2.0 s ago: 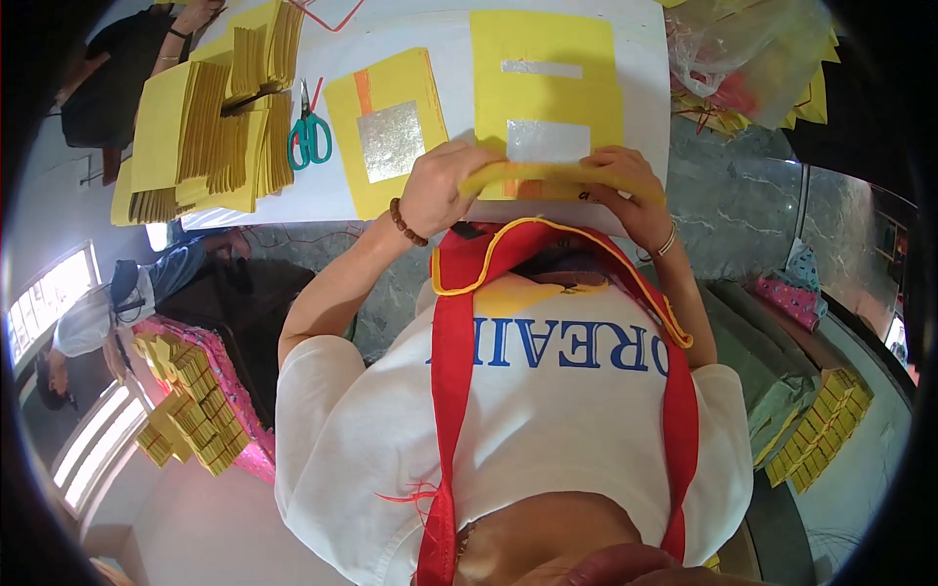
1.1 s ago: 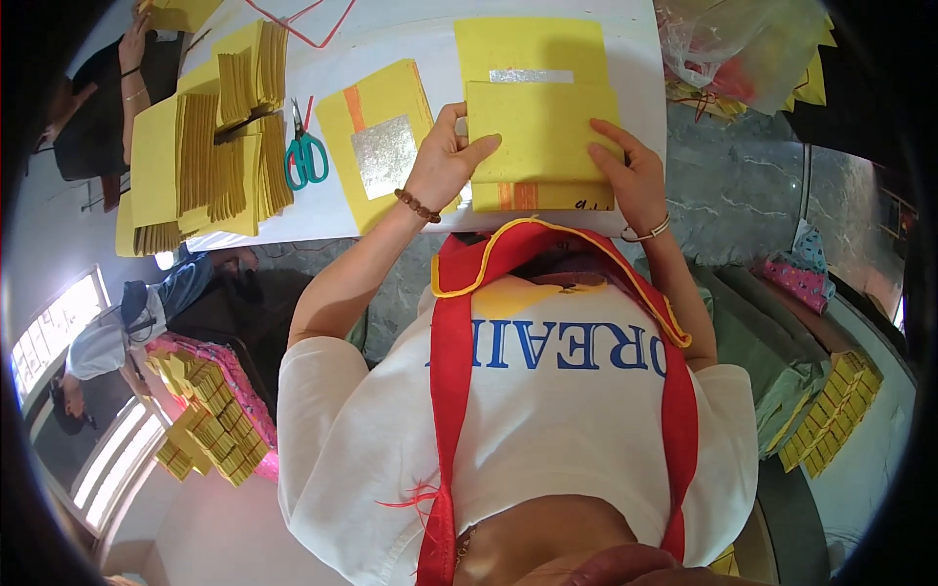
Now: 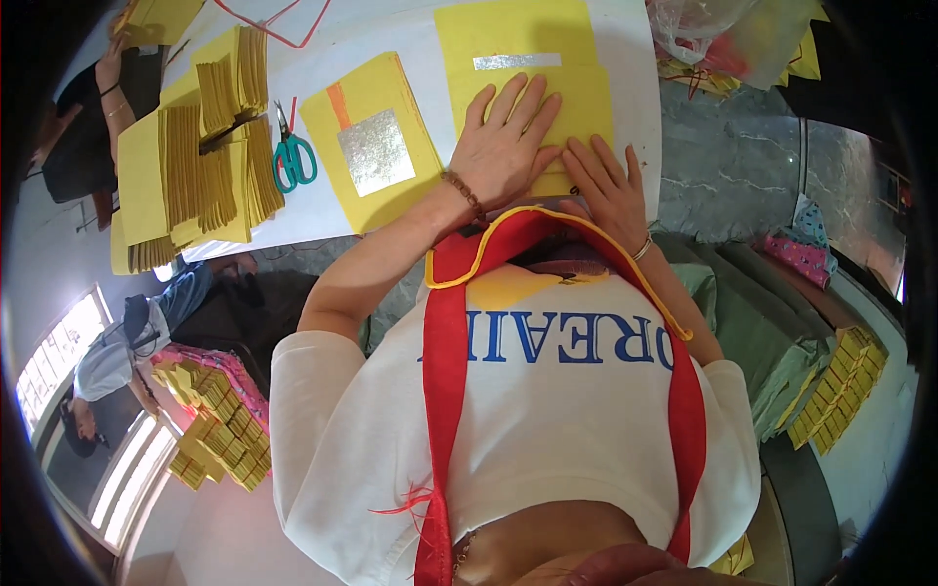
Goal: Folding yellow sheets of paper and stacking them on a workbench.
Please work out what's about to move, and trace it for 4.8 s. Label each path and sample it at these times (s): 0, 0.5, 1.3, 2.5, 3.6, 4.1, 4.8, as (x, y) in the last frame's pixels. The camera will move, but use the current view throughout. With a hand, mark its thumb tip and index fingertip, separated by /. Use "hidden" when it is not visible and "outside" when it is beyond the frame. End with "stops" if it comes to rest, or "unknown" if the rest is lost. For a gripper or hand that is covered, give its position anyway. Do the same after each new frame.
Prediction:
bunch of yellow foil-printed paper sheets: (533, 120) (532, 122) outside outside hidden hidden hidden
left hand: (550, 151)/(557, 103) (550, 162)/(555, 120) outside outside (427, 110)/(444, 85) (481, 136)/(466, 104) (504, 170)/(505, 157)
right hand: (569, 196)/(564, 155) (623, 157)/(617, 122) (612, 153)/(618, 134) (615, 154)/(621, 139) (628, 129)/(612, 96) (606, 141)/(590, 129) (626, 129)/(589, 129)

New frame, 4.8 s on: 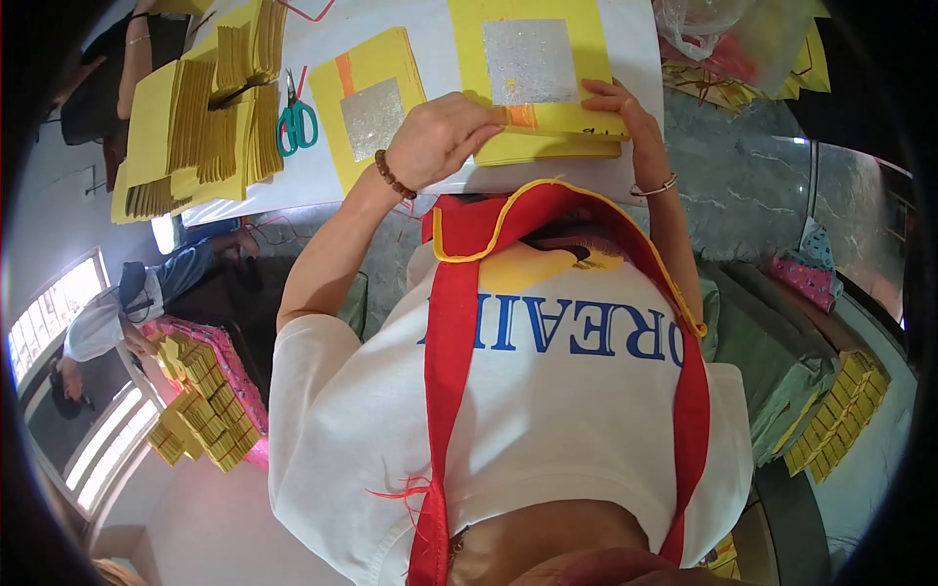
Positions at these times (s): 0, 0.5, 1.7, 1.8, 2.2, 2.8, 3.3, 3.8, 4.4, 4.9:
bunch of yellow foil-printed paper sheets: (533, 67) (533, 64) (540, 65) (545, 86) (546, 90) (538, 89) (539, 84) (536, 86) (538, 86) outside
left hand: (497, 133)/(500, 121) (496, 121)/(497, 114) (454, 103)/(493, 70) (460, 115)/(496, 87) (484, 130)/(484, 113) (484, 103)/(450, 64) (563, 113)/(569, 63) (557, 121)/(563, 72) (537, 123)/(556, 69) outside
right hand: (624, 101)/(588, 104) (629, 103)/(587, 99) (601, 109)/(604, 74) (602, 119)/(604, 84) (599, 127)/(598, 112) (590, 105)/(597, 77) (590, 106)/(598, 75) (569, 165)/(569, 120) (638, 122)/(633, 86) (628, 115)/(615, 98)

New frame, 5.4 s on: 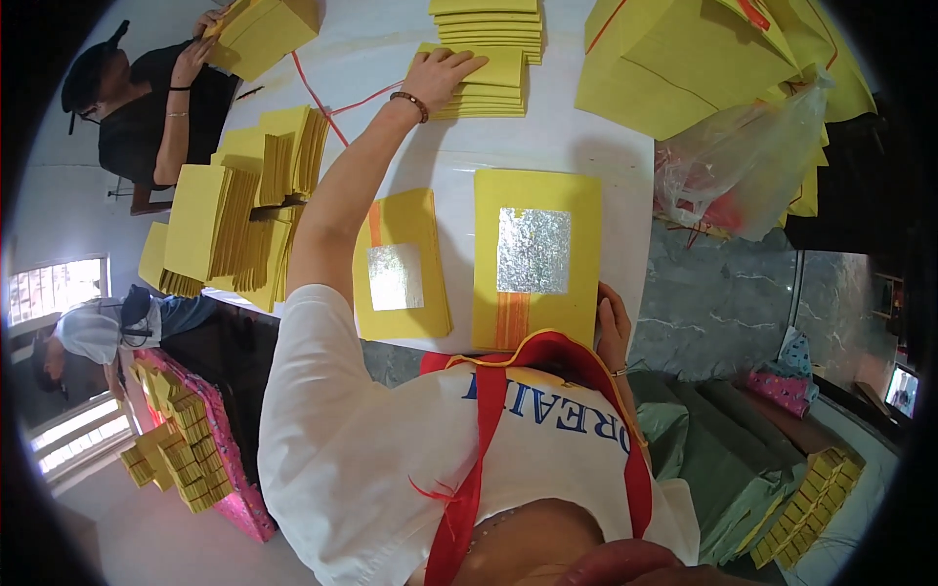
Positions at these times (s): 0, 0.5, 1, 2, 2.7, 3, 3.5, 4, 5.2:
left hand: (456, 85)/(482, 57) (462, 109)/(486, 66) (466, 175)/(489, 138) (496, 336)/(506, 323) (498, 328)/(496, 321) (494, 317)/(497, 315) (496, 316)/(494, 317) (500, 312)/(492, 316) (499, 308)/(494, 313)
right hand: (604, 301)/(597, 284) (609, 297)/(603, 278) (579, 306)/(585, 280) (601, 283)/(586, 274) (610, 279)/(584, 271) unknown

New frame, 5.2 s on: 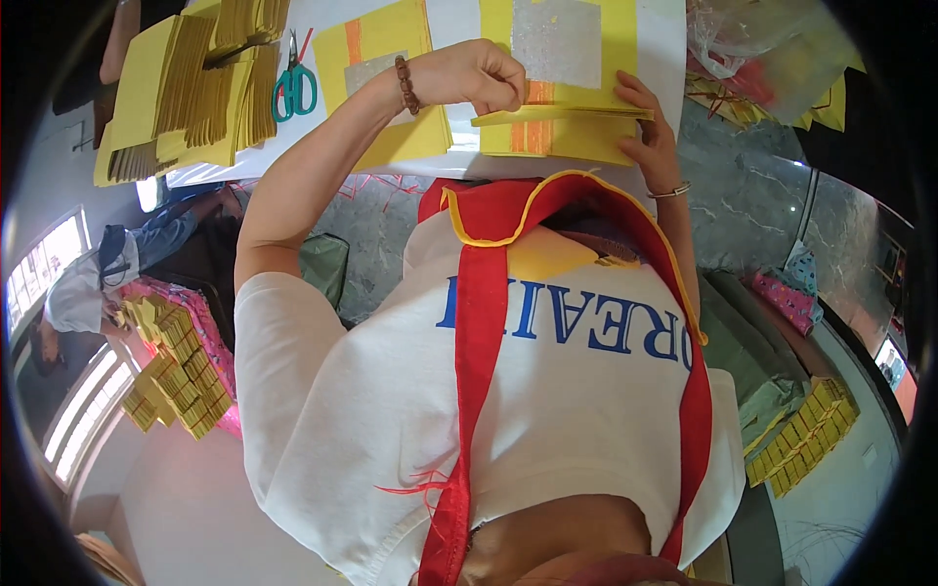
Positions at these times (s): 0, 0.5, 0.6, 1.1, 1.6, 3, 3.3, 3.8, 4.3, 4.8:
bunch of yellow foil-printed paper sheets: (560, 50) (559, 45) (562, 53) (560, 86) (553, 69) (553, 66) (552, 68) (556, 64) outside outside
left hand: (515, 104)/(509, 113) (480, 78)/(525, 44) (464, 66)/(525, 47) (494, 121)/(506, 97) (493, 71)/(489, 54) (582, 117)/(581, 57) (563, 125)/(582, 67) (537, 97)/(559, 56) outside outside
right hand: (625, 117)/(619, 88) (617, 109)/(620, 81) (616, 113)/(623, 81) (610, 146)/(607, 127) (613, 93)/(616, 66) (590, 119)/(610, 76) (569, 137)/(590, 87) (652, 106)/(639, 71) (653, 114)/(632, 100) (646, 119)/(627, 108)

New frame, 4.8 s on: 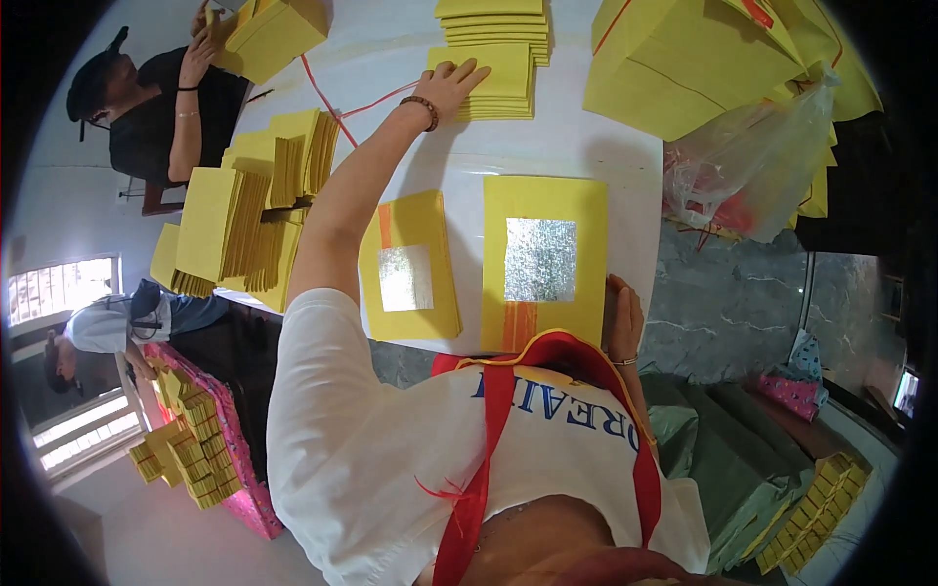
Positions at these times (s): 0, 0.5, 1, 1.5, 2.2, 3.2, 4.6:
left hand: (450, 95)/(487, 70) (456, 102)/(485, 62) (491, 240)/(506, 210) (505, 337)/(515, 313) (498, 305)/(498, 304) (492, 297)/(511, 263) (498, 291)/(475, 238)
right hand: (624, 290)/(610, 279) (631, 281)/(622, 268) (583, 299)/(584, 279) (599, 285)/(588, 279) (616, 272)/(588, 273) (589, 293)/(591, 270) (582, 291)/(594, 259)

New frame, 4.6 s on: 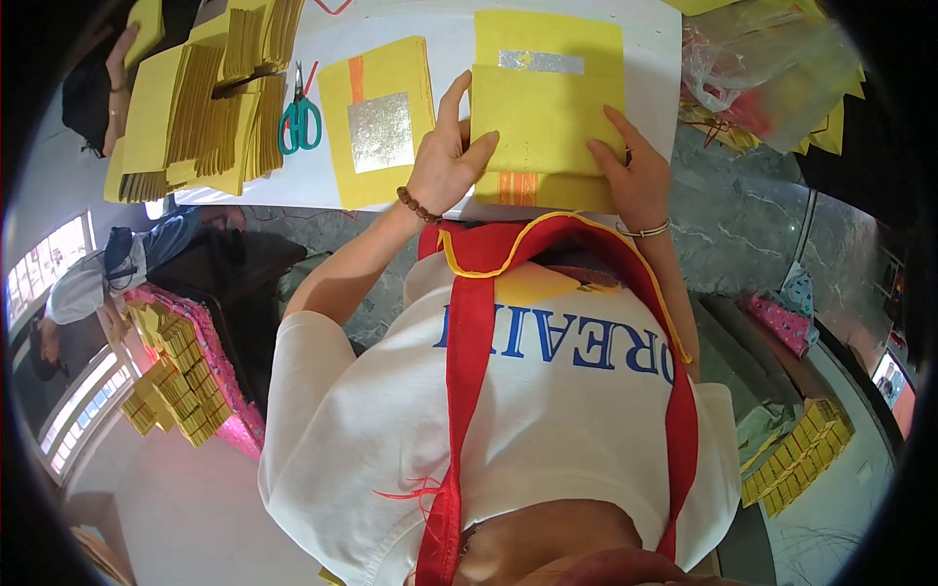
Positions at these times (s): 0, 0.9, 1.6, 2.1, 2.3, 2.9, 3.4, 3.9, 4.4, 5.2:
bunch of yellow foil-printed paper sheets: (547, 122) (545, 128) (541, 124) outside outside outside outside outside hidden hidden
left hand: (492, 139)/(463, 80) (574, 182)/(588, 123) (551, 176)/(571, 132) (472, 11)/outside outside outside outside outside (481, 139)/(501, 114) (500, 156)/(503, 150)
right hand: (593, 145)/(607, 112) (588, 143)/(603, 113) (573, 195)/(586, 148) (629, 173)/(618, 141) (622, 172)/(615, 146) (605, 178)/(603, 154) (607, 177)/(604, 154) (624, 149)/(628, 115) (590, 153)/(588, 130) (636, 137)/(594, 123)

